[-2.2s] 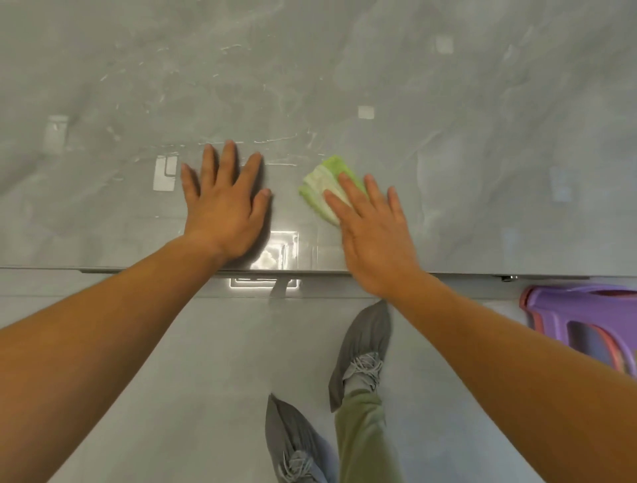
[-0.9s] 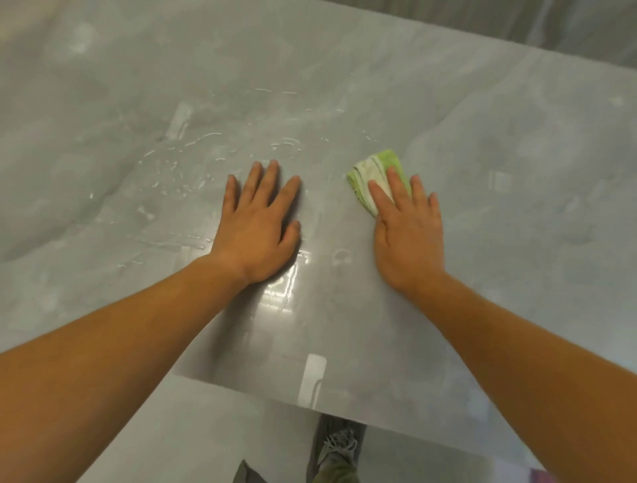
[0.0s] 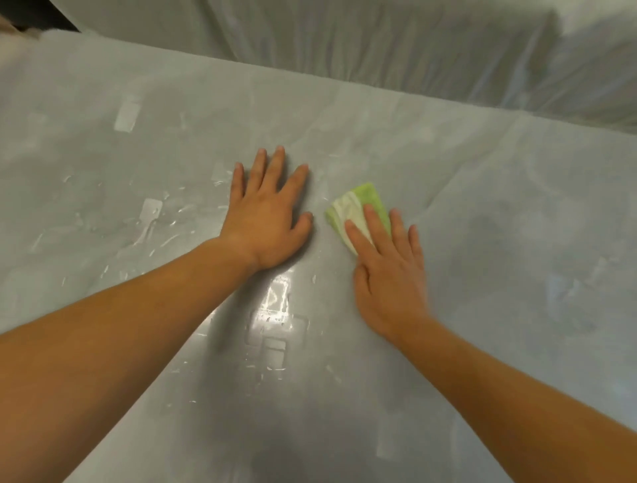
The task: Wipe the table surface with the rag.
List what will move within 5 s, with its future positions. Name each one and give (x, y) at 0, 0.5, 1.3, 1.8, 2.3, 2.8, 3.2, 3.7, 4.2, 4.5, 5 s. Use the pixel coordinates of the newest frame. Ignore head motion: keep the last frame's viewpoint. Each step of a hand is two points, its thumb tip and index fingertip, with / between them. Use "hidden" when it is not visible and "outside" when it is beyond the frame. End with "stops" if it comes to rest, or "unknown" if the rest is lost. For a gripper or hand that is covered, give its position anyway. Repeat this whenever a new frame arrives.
green and white rag: (359, 216) (368, 160) (345, 110) (343, 104) (305, 185) (288, 261) (285, 308) (280, 338) (263, 399) (199, 445) (230, 368)
left hand: (309, 211)/(302, 162) (309, 171)/(298, 120) (308, 164)/(297, 121) (281, 187)/(276, 150) (258, 241)/(254, 207) (248, 309)/(237, 261) (230, 335)/(218, 279) (201, 353)/(209, 300) (160, 465)/(170, 401) (126, 465)/(155, 403) (133, 417)/(138, 357)
right hand: (366, 260)/(353, 220) (375, 190)/(365, 166) (355, 137)/(342, 116) (350, 133)/(342, 107) (310, 228)/(299, 192) (309, 302)/(287, 268) (305, 351)/(284, 314) (299, 380)/(281, 345) (268, 445)/(265, 397) outside/(197, 450) (230, 409)/(231, 366)

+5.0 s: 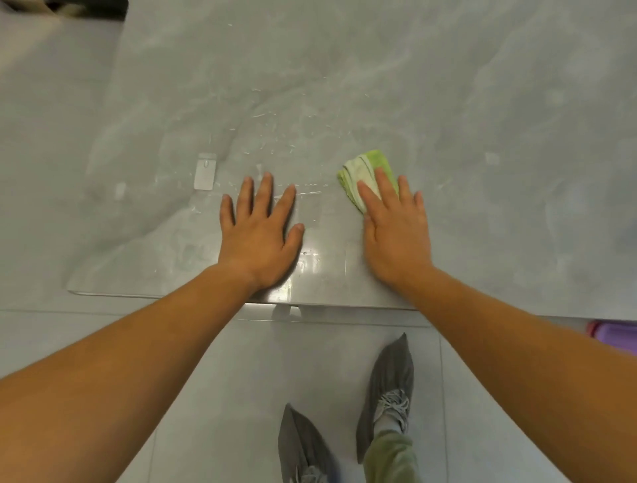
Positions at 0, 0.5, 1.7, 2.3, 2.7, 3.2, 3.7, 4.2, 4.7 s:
green and white rag: (367, 180) (358, 154) (388, 105) (357, 81) (371, 13) outside outside (320, 16) (341, 54)
left hand: (299, 221)/(289, 183) (308, 185)/(294, 167) (378, 66)/(376, 58) (324, 59)/(310, 33) (325, 62)/(312, 31) (318, 40)/(300, 11) (283, 50)/(268, 30) (261, 76)/(254, 60) (262, 127)/(250, 101)
right hand: (371, 215)/(365, 183) (363, 185)/(353, 160) (388, 109)/(404, 103) (362, 99)/(355, 74) (367, 32)/(370, 6) outside (330, 12)/outside (325, 31)/(318, 12) (341, 69)/(340, 44)

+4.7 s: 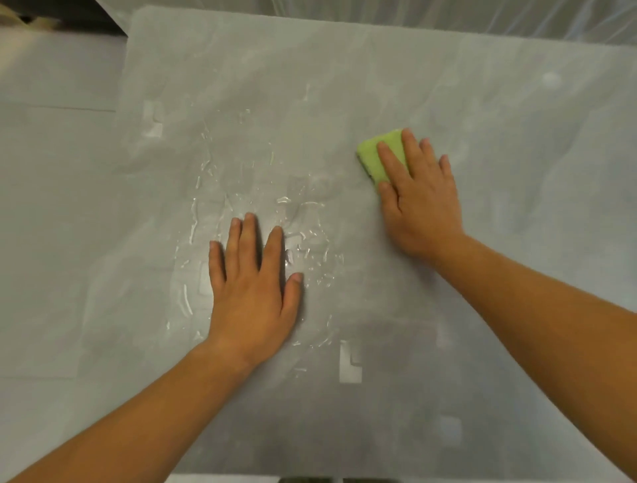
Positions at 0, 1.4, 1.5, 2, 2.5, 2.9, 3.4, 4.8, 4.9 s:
green and white rag: (385, 158) (383, 344) (343, 374) (283, 342) (282, 315) (295, 248) (310, 158) (272, 49) (256, 84)
left hand: (294, 270)/(276, 227) (258, 380)/(253, 334) (251, 379)/(251, 337) (226, 337)/(223, 295) (221, 317)/(221, 295) (229, 243)/(218, 203) (237, 138)/(220, 100) (206, 154)/(193, 123) (209, 176)/(194, 136)
right hand: (385, 179)/(384, 144) (384, 369)/(383, 327) (344, 403)/(338, 360) (286, 373)/(282, 330) (284, 346)/(281, 302) (299, 275)/(295, 237) (315, 186)/(306, 153) (274, 67)/(271, 37) (260, 107)/(256, 76)

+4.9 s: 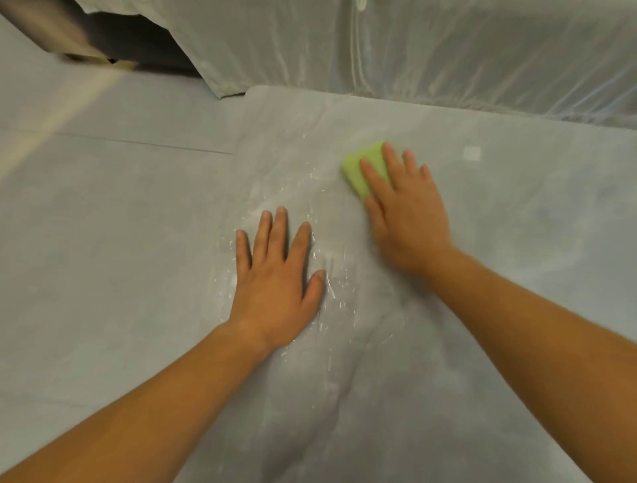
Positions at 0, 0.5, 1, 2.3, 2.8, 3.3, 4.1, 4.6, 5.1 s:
green and white rag: (367, 171) (351, 290) (336, 374) outside outside (297, 381) (338, 176) (288, 102) (253, 154)
left hand: (320, 267)/(302, 220) (313, 283)/(302, 243) (294, 389)/(295, 333) outside/(246, 454) outside/(230, 439) (237, 448)/(238, 405) (275, 228)/(261, 188) (275, 231)/(259, 187) (268, 236)/(248, 203)
right hand: (370, 195)/(366, 162) (359, 321)/(348, 281) (342, 409)/(326, 367) outside outside/(256, 474) (300, 409)/(296, 362) (343, 198)/(336, 167) (288, 124)/(282, 95) (270, 178)/(251, 154)

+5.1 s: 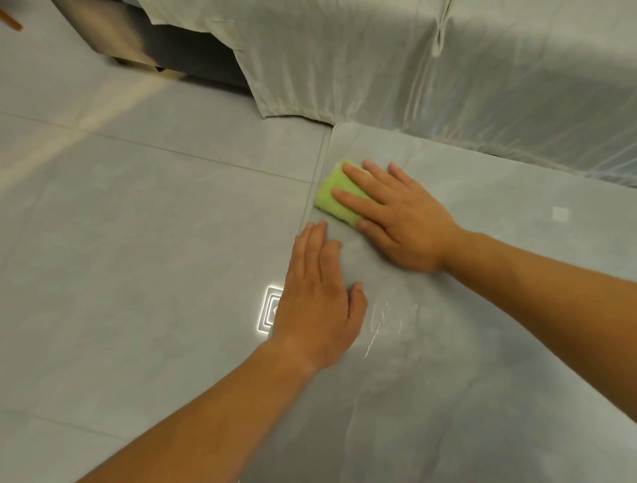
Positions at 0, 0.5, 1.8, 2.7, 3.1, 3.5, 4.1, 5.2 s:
green and white rag: (343, 192) (393, 207) (418, 248) (327, 274) (346, 264) (392, 281) outside outside
left hand: (355, 281)/(333, 243) (348, 334)/(333, 285) (353, 404)/(339, 343) (332, 475)/(321, 411) outside/(313, 424) outside/(312, 454) outside outside
right hand: (360, 220)/(338, 192) (406, 233)/(389, 201) (420, 272)/(412, 234) (329, 305)/(318, 264) (350, 290)/(340, 251) (392, 304)/(387, 262) outside/(323, 475) outside

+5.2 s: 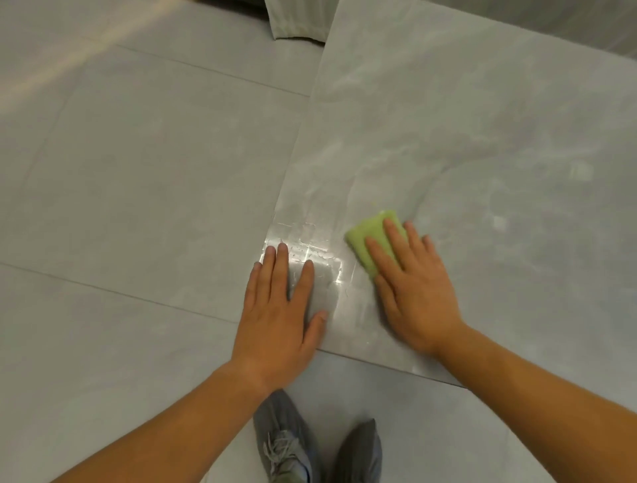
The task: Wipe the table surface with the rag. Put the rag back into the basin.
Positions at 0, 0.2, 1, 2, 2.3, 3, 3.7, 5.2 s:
green and white rag: (376, 242) (369, 263) (290, 234) (384, 246) (411, 207) (386, 308) (554, 351) outside
left hand: (321, 306)/(305, 260) (319, 306)/(305, 261) (261, 217)/(259, 202) (330, 166)/(317, 134) (340, 215)/(338, 184) (360, 283)/(357, 257) (521, 343)/(501, 310) outside
right hand: (380, 271)/(373, 234) (383, 288)/(367, 255) (294, 263)/(279, 229) (381, 274)/(379, 236) (412, 233)/(408, 201) (386, 343)/(378, 303) (581, 367)/(586, 348) outside

